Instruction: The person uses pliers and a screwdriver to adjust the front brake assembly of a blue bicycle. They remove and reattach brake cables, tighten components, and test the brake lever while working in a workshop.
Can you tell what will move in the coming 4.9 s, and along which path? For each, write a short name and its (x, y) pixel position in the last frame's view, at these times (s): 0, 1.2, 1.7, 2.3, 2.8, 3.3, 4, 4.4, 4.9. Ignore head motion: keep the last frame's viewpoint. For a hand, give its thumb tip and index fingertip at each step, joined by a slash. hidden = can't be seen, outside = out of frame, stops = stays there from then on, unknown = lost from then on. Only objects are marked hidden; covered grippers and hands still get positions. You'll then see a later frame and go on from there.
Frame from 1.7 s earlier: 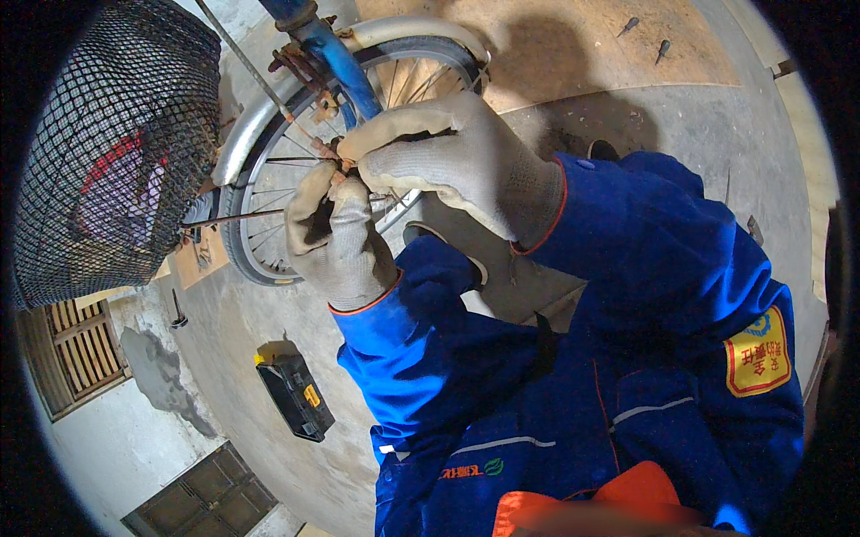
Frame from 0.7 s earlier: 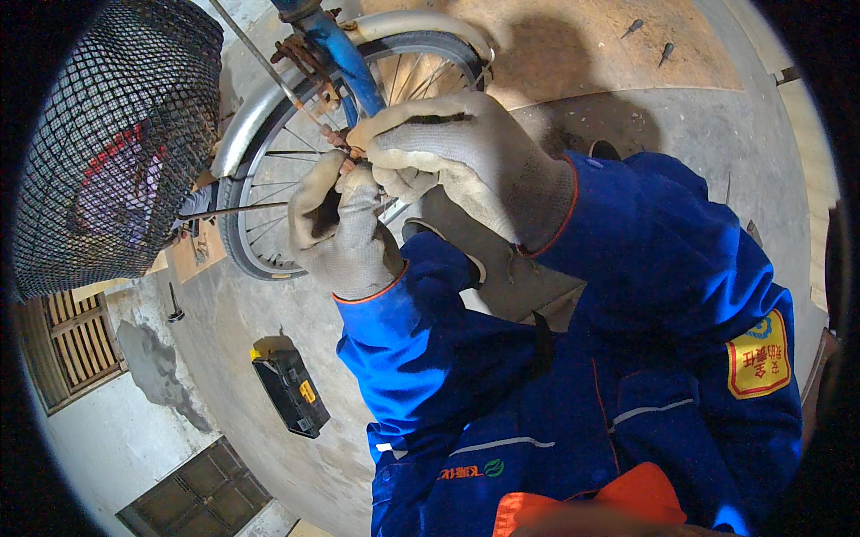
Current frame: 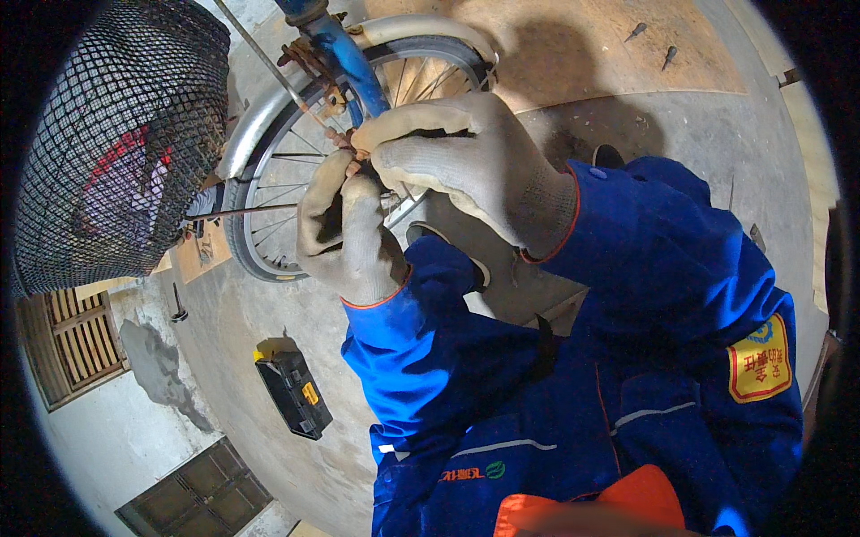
left hand: (363, 179)/(338, 162) (367, 171)/(328, 172) (370, 170)/(335, 172) (370, 171)/(350, 165) (369, 168)/(352, 162) (361, 180)/(358, 171) (369, 176)/(328, 172) (373, 174)/(347, 162) (373, 173)/(339, 161)

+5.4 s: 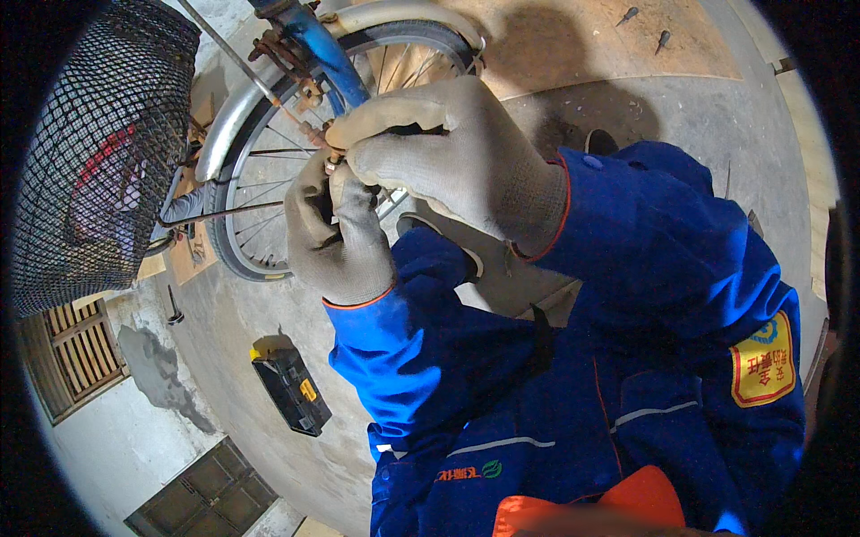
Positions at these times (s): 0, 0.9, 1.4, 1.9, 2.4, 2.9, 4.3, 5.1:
left hand: (352, 170)/(323, 153) (352, 168)/(326, 150) (326, 173)/(351, 179) (352, 165)/(321, 157) (340, 170)/(325, 156) (356, 166)/(334, 155) (349, 164)/(337, 155) (342, 146)/(356, 140)
right hand: (363, 165)/(341, 144) (367, 161)/(343, 140) (363, 166)/(338, 146) (365, 161)/(340, 145) (368, 161)/(343, 144) (366, 161)/(347, 151) (364, 158)/(340, 143) (405, 81)/(392, 63)

